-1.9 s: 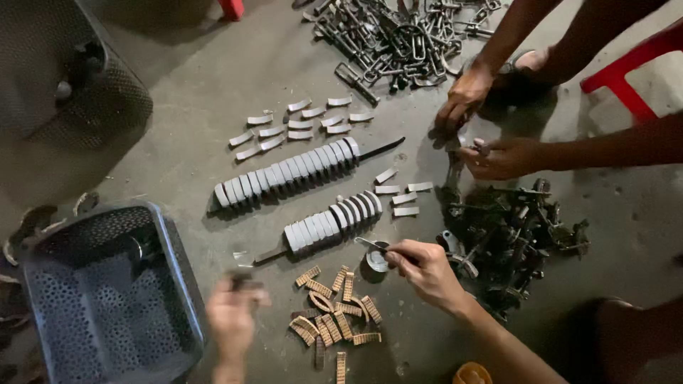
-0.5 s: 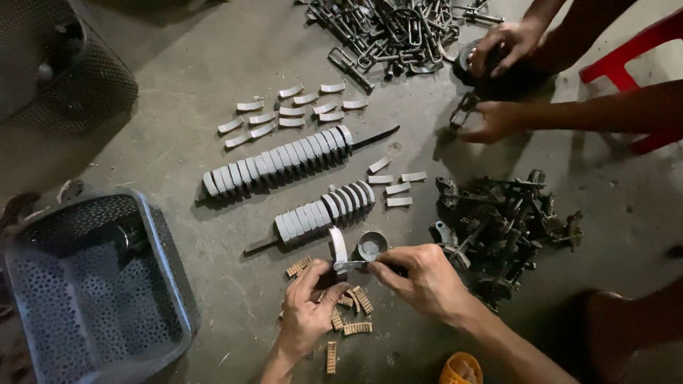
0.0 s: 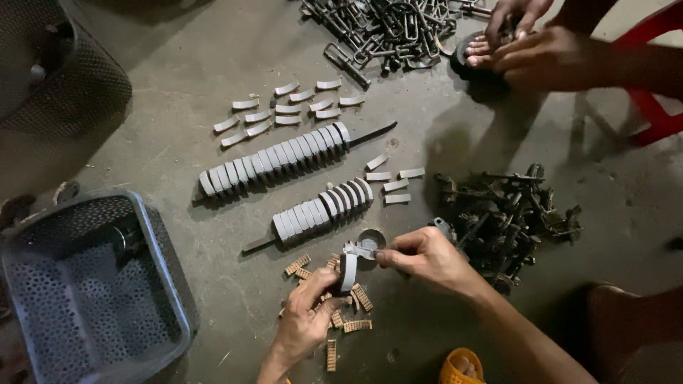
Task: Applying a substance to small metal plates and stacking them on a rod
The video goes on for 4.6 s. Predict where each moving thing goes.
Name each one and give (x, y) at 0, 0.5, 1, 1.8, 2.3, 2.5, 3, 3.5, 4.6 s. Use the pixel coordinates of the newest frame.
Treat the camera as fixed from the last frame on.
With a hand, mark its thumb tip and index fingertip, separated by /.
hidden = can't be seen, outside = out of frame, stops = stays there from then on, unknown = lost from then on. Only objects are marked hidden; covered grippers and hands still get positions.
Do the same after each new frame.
thin metal spatula: (374, 254) (398, 220) (387, 240) (374, 239) (365, 260) stops
curved metal brake shoe: (348, 271) (280, 239) (274, 233) stops
curved metal brake shoe: hidden hidden hidden (102, 248) (330, 250) (341, 250) (336, 255) (335, 254) (337, 259)
left hand: (343, 302)/(344, 279) (285, 269)/(287, 256) (277, 256)/(273, 242) (107, 267)/(101, 256) (334, 287)/(334, 271) (346, 289)/(345, 272) (340, 293)/(339, 275) (340, 291)/(339, 278) (342, 294)/(341, 283)
right hand: (379, 260)/(384, 269) (407, 230)/(400, 237) (396, 248)/(392, 258) (382, 249)/(383, 238) (375, 269)/(370, 269) (371, 274)/(366, 273) (378, 268)/(372, 268) stops

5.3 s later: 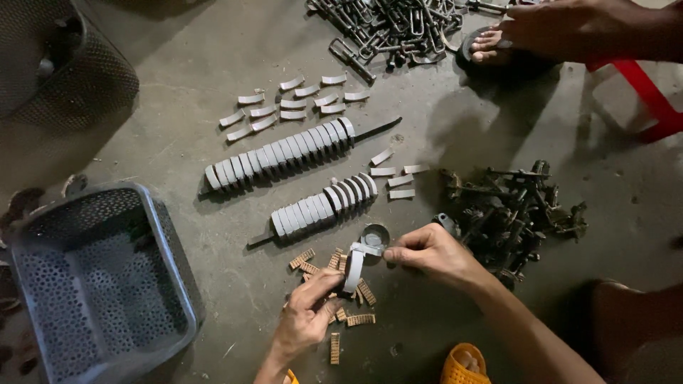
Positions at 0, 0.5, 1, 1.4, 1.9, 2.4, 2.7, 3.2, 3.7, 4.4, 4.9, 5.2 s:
thin metal spatula: (380, 253) (364, 256) (359, 263) (366, 261) (364, 257) (373, 252) (404, 216) (401, 237) (412, 241) (398, 259) (403, 252) (397, 256)
small round cup of gray paste: (374, 238) (374, 238) (374, 238) (374, 238) (374, 238) (374, 238) (374, 238) (374, 238) (375, 237) (382, 250) (382, 242) (383, 244)
curved metal brake shoe: (353, 270) (340, 247) (340, 250) (334, 247) (342, 252) (350, 269) (293, 239) (270, 225) stops
left hand: (344, 301)/(351, 283) (343, 281)/(343, 265) (341, 286)/(341, 272) (338, 279)/(340, 275) (341, 282)/(348, 270) (341, 296)/(350, 274) (298, 270)/(296, 257) (278, 254)/(271, 243) (375, 256)/(364, 212) (368, 269)/(379, 236) (380, 258)/(368, 217) (377, 263)/(372, 228)
right hand: (388, 257)/(392, 270) (385, 265)/(372, 244) (368, 269)/(369, 275) (375, 270)/(374, 267) (376, 262)/(374, 258) (381, 255)/(385, 264) (413, 225)/(404, 233) (404, 245)/(403, 237) (423, 250)/(425, 251) (403, 264)/(413, 272) (412, 259)/(417, 267) (404, 259)/(406, 274)

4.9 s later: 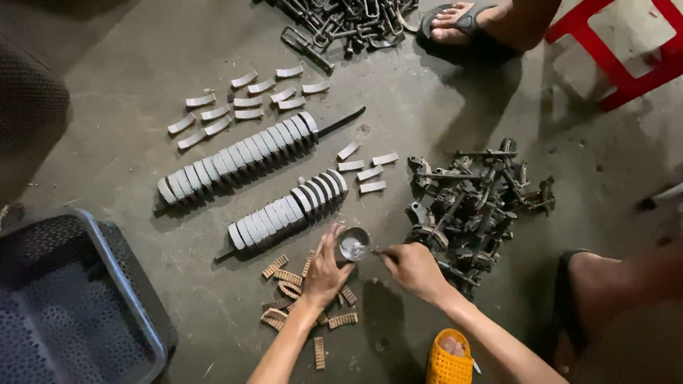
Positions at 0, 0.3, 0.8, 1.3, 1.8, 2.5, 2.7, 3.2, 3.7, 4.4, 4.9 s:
thin metal spatula: (376, 252) (370, 256) (369, 248) (362, 250) (360, 243) (347, 262) (336, 275) (339, 272) (337, 273) (347, 255) (358, 245)
small round cup of gray paste: (353, 244) (355, 246) (343, 238) (336, 243) stops
curved metal brake shoe: hidden hidden hidden hidden (87, 269) (294, 255) (306, 257) (296, 257) (307, 263) (326, 278) (275, 247)
left hand: (354, 260)/(336, 221) (352, 264)/(342, 231) (350, 256)/(325, 219) (84, 316)/(73, 317) (96, 273)/(107, 284) (307, 290)/(306, 267) (319, 295)/(319, 278) (309, 291)/(311, 280) (316, 298)/(318, 292) (317, 314)/(326, 290) (281, 276)/(286, 266)
right hand: (386, 258)/(391, 265) (377, 259)/(380, 274) (381, 260)/(379, 255) (371, 259)/(379, 254) (367, 255)/(374, 245) (359, 273)/(354, 277) (347, 282)/(348, 286) (356, 279)/(355, 281) (347, 280)/(349, 281) (358, 265)/(363, 273) (370, 260)/(361, 256)

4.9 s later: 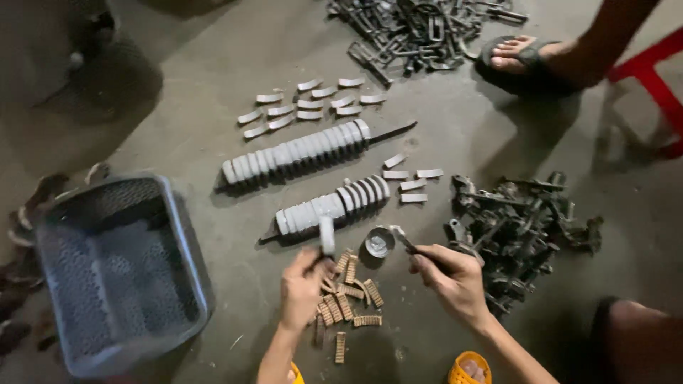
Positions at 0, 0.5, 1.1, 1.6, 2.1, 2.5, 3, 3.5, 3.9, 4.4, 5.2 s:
thin metal spatula: (409, 245) (394, 247) (395, 255) (390, 242) (388, 267) (388, 259) (387, 273) (387, 271) (392, 267) (398, 256) (391, 260)
curved metal brake shoe: (327, 236) (277, 227) stops
curved metal brake shoe: hidden hidden (170, 226) (181, 240) (360, 249) (354, 252) (361, 255) (364, 265) (370, 281) (360, 269) (274, 231)
left hand: (327, 265)/(333, 256) (276, 252)/(277, 240) (182, 227)/(174, 237) (199, 258)/(196, 255) (366, 287)/(370, 266) (361, 285)/(365, 268) (366, 293)/(365, 279) (366, 301)/(365, 288) (364, 309)/(371, 288) (363, 302)/(367, 287) (270, 261)/(272, 254)
right hand: (418, 262)/(410, 257) (404, 260)/(398, 257) (401, 267)/(401, 254) (400, 256)/(393, 252) (396, 275)/(394, 287) (400, 269)/(394, 273) (401, 281)/(404, 283) (402, 280)/(403, 282) (403, 276)/(402, 283) (408, 277)/(402, 259) (400, 274)/(394, 268)

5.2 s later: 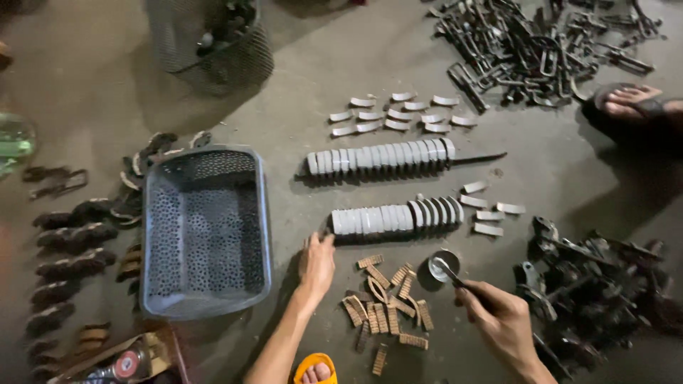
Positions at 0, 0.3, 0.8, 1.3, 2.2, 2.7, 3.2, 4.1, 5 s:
thin metal spatula: (457, 279) (459, 277) (460, 276) (462, 254) (464, 273) (463, 270) (466, 269) (495, 272) (479, 262)
curved metal brake shoe: hidden hidden (236, 187) (350, 229) (430, 249) (440, 258) (439, 280) (299, 216) (326, 221)
left hand: (328, 249)/(330, 243) (219, 193)/(218, 195) (244, 188)/(236, 192) (352, 250)/(360, 240) (431, 285)/(435, 269) (437, 293)/(445, 278) (428, 302)/(444, 288) (301, 244)/(301, 229) (358, 266)/(356, 260)
right hand: (464, 296)/(458, 288) (467, 292)/(461, 287) (465, 291)/(462, 279) (470, 268)/(461, 268) (476, 285)/(475, 286) (475, 280)/(477, 284) (474, 279)/(472, 287) (502, 279)/(491, 285) (485, 284)/(479, 271)

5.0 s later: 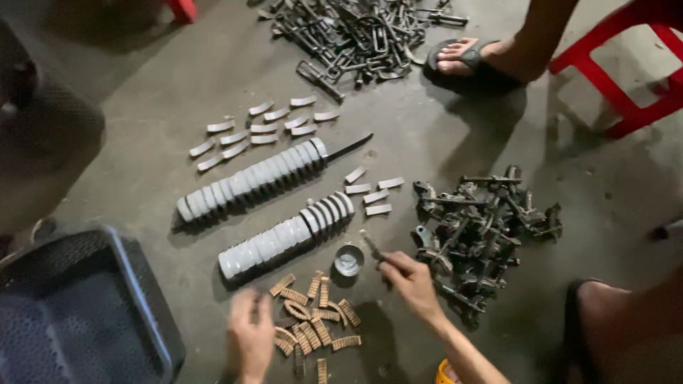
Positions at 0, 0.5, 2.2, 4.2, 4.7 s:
thin metal spatula: (374, 249) (343, 267) hidden hidden hidden
small curved gray plate: (355, 174) (355, 174) (369, 113) stops
small curved gray plate: (391, 182) (391, 182) (378, 121) (384, 114) (384, 114)
small curved gray plate: (357, 189) (357, 189) (357, 189) (401, 120) (398, 122)
small curved gray plate: (376, 196) (376, 196) (376, 196) (405, 134) (400, 136)
left hand: (266, 301)/(263, 296) (350, 285)/(355, 277) unknown
right hand: (384, 268)/(377, 257) (368, 298)/(355, 267) (394, 124)/(391, 114) (420, 134)/(417, 124) (391, 200)/(388, 191)

